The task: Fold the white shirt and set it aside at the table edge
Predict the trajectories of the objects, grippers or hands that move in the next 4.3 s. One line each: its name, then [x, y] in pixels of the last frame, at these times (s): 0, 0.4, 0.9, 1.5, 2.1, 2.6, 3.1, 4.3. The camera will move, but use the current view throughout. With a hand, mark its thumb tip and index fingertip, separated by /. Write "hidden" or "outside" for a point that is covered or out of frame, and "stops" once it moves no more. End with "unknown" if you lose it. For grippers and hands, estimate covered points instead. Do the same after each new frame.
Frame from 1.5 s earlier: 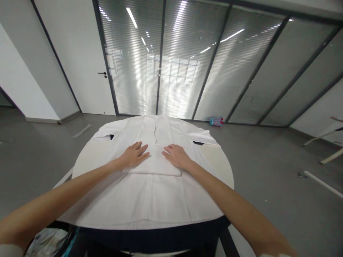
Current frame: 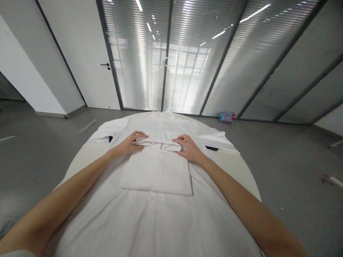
left hand: [144, 148]/[148, 139] [147, 145]/[149, 139] [145, 145]/[149, 143] [145, 130]/[143, 134] [128, 172]/[131, 163] [124, 190]/[128, 181] [146, 163]/[151, 158] [140, 150]/[142, 149]
right hand: [175, 152]/[172, 143] [175, 150]/[174, 145] [179, 150]/[178, 152] [184, 135]/[184, 141] [185, 180]/[196, 190] [184, 186]/[190, 181] [172, 171]/[170, 160] [180, 156]/[178, 152]

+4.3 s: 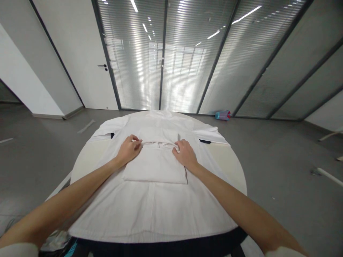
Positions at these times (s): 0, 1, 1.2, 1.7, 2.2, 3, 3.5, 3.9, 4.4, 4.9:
folded white shirt: [158, 153] [156, 155] [156, 153] [154, 163] [153, 175] [157, 170] [157, 170] [155, 168] [155, 169] [159, 170]
left hand: [140, 145]/[142, 144] [149, 133]/[145, 129] [148, 131]/[145, 124] [129, 160]/[135, 159] [147, 186]/[153, 165] [154, 176]/[159, 162] [153, 165]/[155, 149] [137, 156]/[134, 149] [144, 175]/[149, 158] [138, 176]/[150, 179]
right hand: [176, 148]/[175, 145] [170, 135]/[173, 131] [171, 132]/[173, 126] [179, 166]/[173, 163] [158, 189]/[155, 169] [167, 176]/[160, 165] [159, 175]/[164, 155] [169, 147]/[168, 143] [158, 153]/[158, 149] [159, 153]/[159, 150]

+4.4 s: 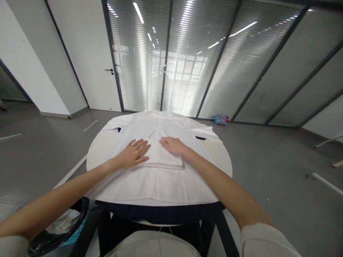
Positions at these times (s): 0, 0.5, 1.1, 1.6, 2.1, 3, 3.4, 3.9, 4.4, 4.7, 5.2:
folded white shirt: [157, 153] [161, 151] [223, 159] [220, 154] [217, 151] stops
white button-up shirt: [154, 175] [154, 175] [154, 175] [154, 175] [154, 175] [154, 175] [154, 175] [152, 149] [150, 151] [152, 148] [151, 155]
left hand: [148, 159]/[152, 146] [143, 157]/[153, 159] [175, 130]/[173, 128] [167, 127]/[164, 123] [168, 128]/[168, 126] [121, 182]/[132, 168] [100, 175]/[103, 168] [91, 171]/[93, 166] [83, 178]/[90, 164] [77, 167]/[84, 161] [74, 196]/[81, 187]
right hand: [159, 142]/[160, 141] [161, 140]/[160, 140] [228, 155]/[226, 156] [226, 148]/[224, 150] [221, 142]/[224, 141] [192, 165]/[189, 152] [204, 177]/[196, 165] [203, 172]/[199, 169] [208, 177]/[201, 166] [217, 156]/[211, 152] [215, 192]/[211, 190]

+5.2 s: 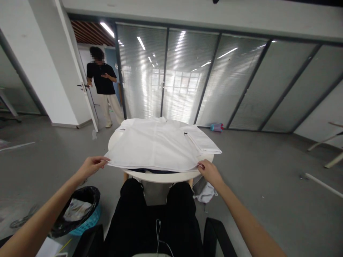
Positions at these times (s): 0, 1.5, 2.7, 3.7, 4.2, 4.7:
left hand: [109, 163]/[109, 163] [146, 126]/[146, 123] [140, 127]/[138, 125] unknown
right hand: [200, 167]/[197, 167] [171, 129]/[174, 127] [180, 129]/[181, 129] [175, 128]/[175, 128] stops

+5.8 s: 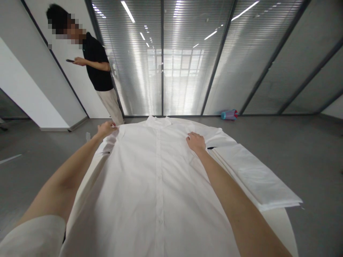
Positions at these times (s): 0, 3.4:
left hand: [117, 128]/[114, 126] [141, 127]/[149, 128]
right hand: [189, 137]/[188, 136] [178, 164]/[175, 163]

